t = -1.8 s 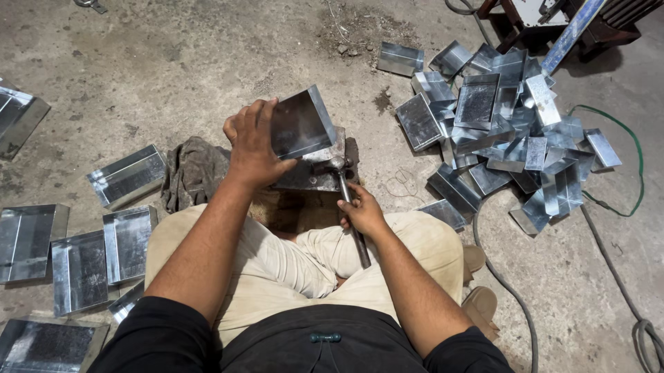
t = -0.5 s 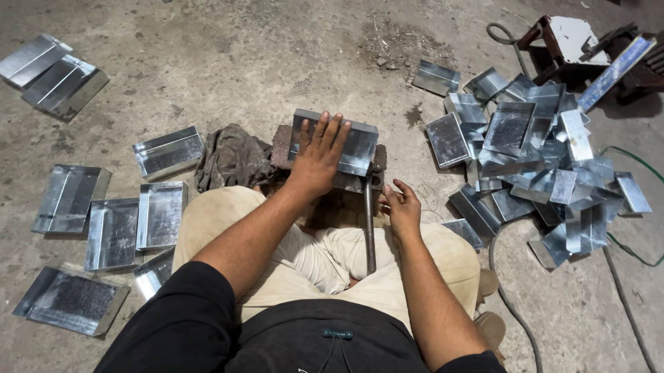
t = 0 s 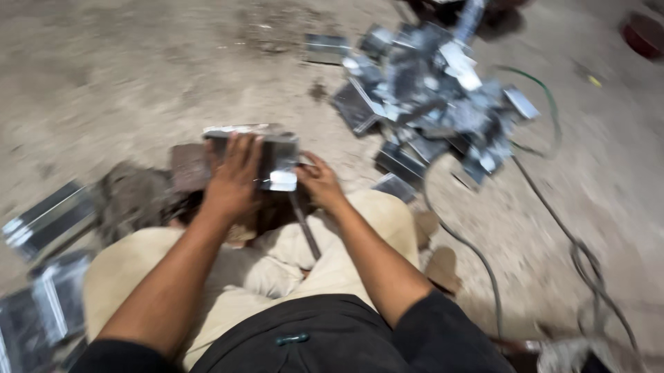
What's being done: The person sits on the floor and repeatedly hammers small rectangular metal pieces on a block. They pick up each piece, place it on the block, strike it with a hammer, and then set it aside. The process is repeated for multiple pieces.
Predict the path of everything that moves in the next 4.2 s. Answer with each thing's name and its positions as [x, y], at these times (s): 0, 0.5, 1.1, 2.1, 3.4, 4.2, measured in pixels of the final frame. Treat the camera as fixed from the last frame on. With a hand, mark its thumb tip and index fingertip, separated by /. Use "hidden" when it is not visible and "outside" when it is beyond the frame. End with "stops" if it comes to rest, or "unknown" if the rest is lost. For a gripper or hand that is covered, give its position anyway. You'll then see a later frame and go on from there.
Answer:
ball-peen hammer: [300, 212] [300, 212] [300, 212] [300, 212] [324, 195] [316, 142]
rectangular sheet-metal tray: [252, 159] [338, 123] hidden hidden [463, 74] [463, 74]
rectangular sheet-metal tray: hidden hidden hidden outside [218, 155] [217, 159]
left hand: [262, 201]/[256, 139] [267, 182]/[258, 134] [219, 161]/[201, 127] outside [229, 149]/[234, 143] [229, 147]/[236, 143]
right hand: [297, 171]/[302, 154] [364, 138]/[356, 142] [349, 151]/[339, 150] [335, 153]/[330, 157] [312, 195]/[314, 165] [302, 149]/[307, 123]

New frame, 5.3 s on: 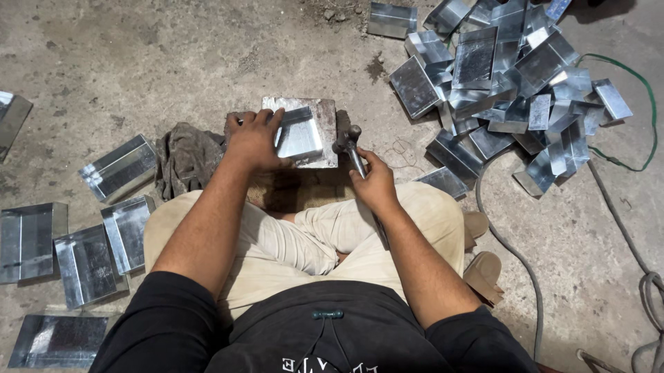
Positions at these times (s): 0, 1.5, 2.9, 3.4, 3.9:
ball-peen hammer: [360, 169] [383, 136] [355, 167] [358, 166] [422, 105]
left hand: [292, 170]/[280, 108] [284, 163]/[280, 106] [263, 159]/[262, 103] [260, 125]/[274, 113] [267, 127]/[277, 119]
right hand: [352, 172]/[357, 149] [368, 149]/[377, 138] [350, 175]/[354, 154] [353, 173]/[357, 152] [402, 130]/[416, 112]

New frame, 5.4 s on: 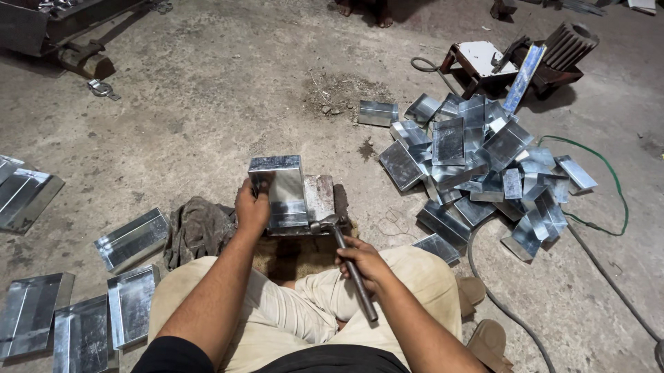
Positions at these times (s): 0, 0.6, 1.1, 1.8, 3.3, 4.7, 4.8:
ball-peen hammer: [348, 257] [380, 182] [308, 166] [381, 199] [330, 207] [346, 235] [347, 239]
rectangular sheet-metal tray: [278, 191] [292, 195] [288, 194] [268, 202] [258, 214] [263, 197] [263, 201]
left hand: [265, 183]/[262, 178] [270, 203]/[263, 181] [265, 199]/[265, 178] [268, 189]/[266, 174] [260, 206]/[248, 184] [286, 195]/[258, 174] [282, 210]/[270, 176]
right hand: [340, 250]/[342, 236] [373, 213]/[384, 180] [316, 191]/[314, 157] [367, 215]/[386, 190] [327, 217]/[331, 195] [338, 228]/[342, 220] [338, 230]/[343, 223]

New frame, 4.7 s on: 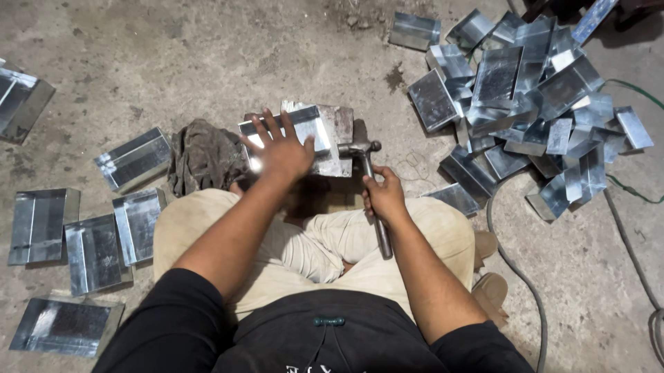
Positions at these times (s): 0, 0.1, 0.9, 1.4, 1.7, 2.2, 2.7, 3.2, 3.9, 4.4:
ball-peen hammer: [371, 186] [372, 190] [372, 189] [377, 147] [353, 141] [363, 171] [359, 176] [340, 174] [365, 188] [365, 188]
rectangular sheet-metal tray: [285, 136] [285, 140] [290, 142] [290, 143] [291, 143] [291, 140] [289, 139] [299, 169] [611, 97] hidden
left hand: [311, 137]/[281, 109] [306, 153]/[294, 113] [295, 173]/[293, 112] [297, 174]/[297, 116] [297, 174]/[298, 116] [297, 170]/[296, 112] [293, 168]/[292, 111] [273, 191]/[275, 154] [281, 132]/[278, 117] [392, 187]/[390, 176]
right hand: [364, 178]/[369, 169] [364, 180]/[369, 173] [365, 181]/[371, 169] [373, 160]/[382, 137] [351, 149]/[352, 126] [358, 176]/[366, 159] [356, 185]/[362, 166] [329, 190]/[340, 144] [438, 162]/[473, 112] [361, 187]/[381, 144]

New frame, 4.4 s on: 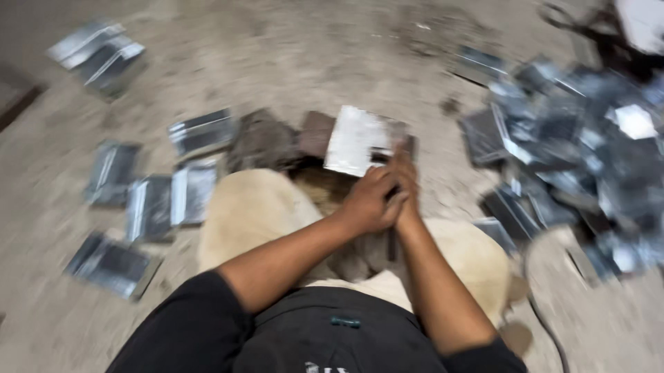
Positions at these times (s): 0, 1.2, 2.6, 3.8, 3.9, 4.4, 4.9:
ball-peen hammer: [392, 195] [392, 195] [399, 139] [349, 119] [368, 110] [485, 126] [473, 148]
rectangular sheet-metal tray: [112, 265] [62, 268] [303, 139] [318, 146] [320, 146] [311, 138] [314, 140]
left hand: [404, 196]/[403, 185] [54, 276]/[48, 277] [305, 132]/[310, 129] [314, 148]/[315, 122] [312, 145]/[316, 118] [308, 136]/[320, 124] [317, 169]/[304, 111]
right hand: [374, 194]/[396, 153] [374, 182]/[414, 150] [390, 159]/[403, 128] [352, 128]/[351, 101] [366, 130]/[370, 97] [462, 149]/[491, 130] [453, 173]/[478, 153]

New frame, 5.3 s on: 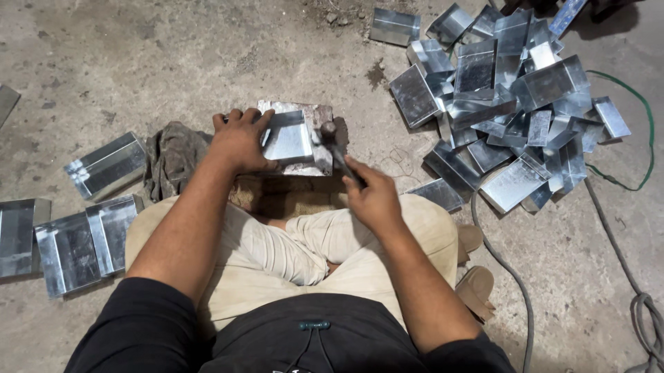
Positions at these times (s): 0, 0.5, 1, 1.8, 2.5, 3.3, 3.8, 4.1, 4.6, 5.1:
ball-peen hammer: [348, 171] [578, 176] [371, 141] [352, 186] [352, 186] [359, 184] [355, 186] [356, 184] [351, 185] [394, 124]
rectangular sheet-metal tray: [274, 140] [259, 159] [257, 156] [296, 116] [275, 142] [263, 138] [263, 140] [261, 138] [276, 135] [289, 135]
left hand: [275, 169]/[271, 110] [271, 146]/[262, 152] [269, 143]/[251, 142] [301, 160]/[275, 98] [276, 172]/[267, 115] [247, 163]/[219, 104] [256, 128]/[263, 109] [262, 129]/[268, 122] [267, 133]/[269, 120] [264, 130]/[260, 107]
right hand: [345, 174]/[348, 153] [507, 172]/[519, 160] [366, 160]/[375, 138] [347, 184]/[350, 170] [344, 186]/[349, 171] [351, 182]/[360, 168] [347, 184]/[355, 168] [349, 184]/[357, 168] [346, 189]/[354, 167] [385, 149]/[397, 120]

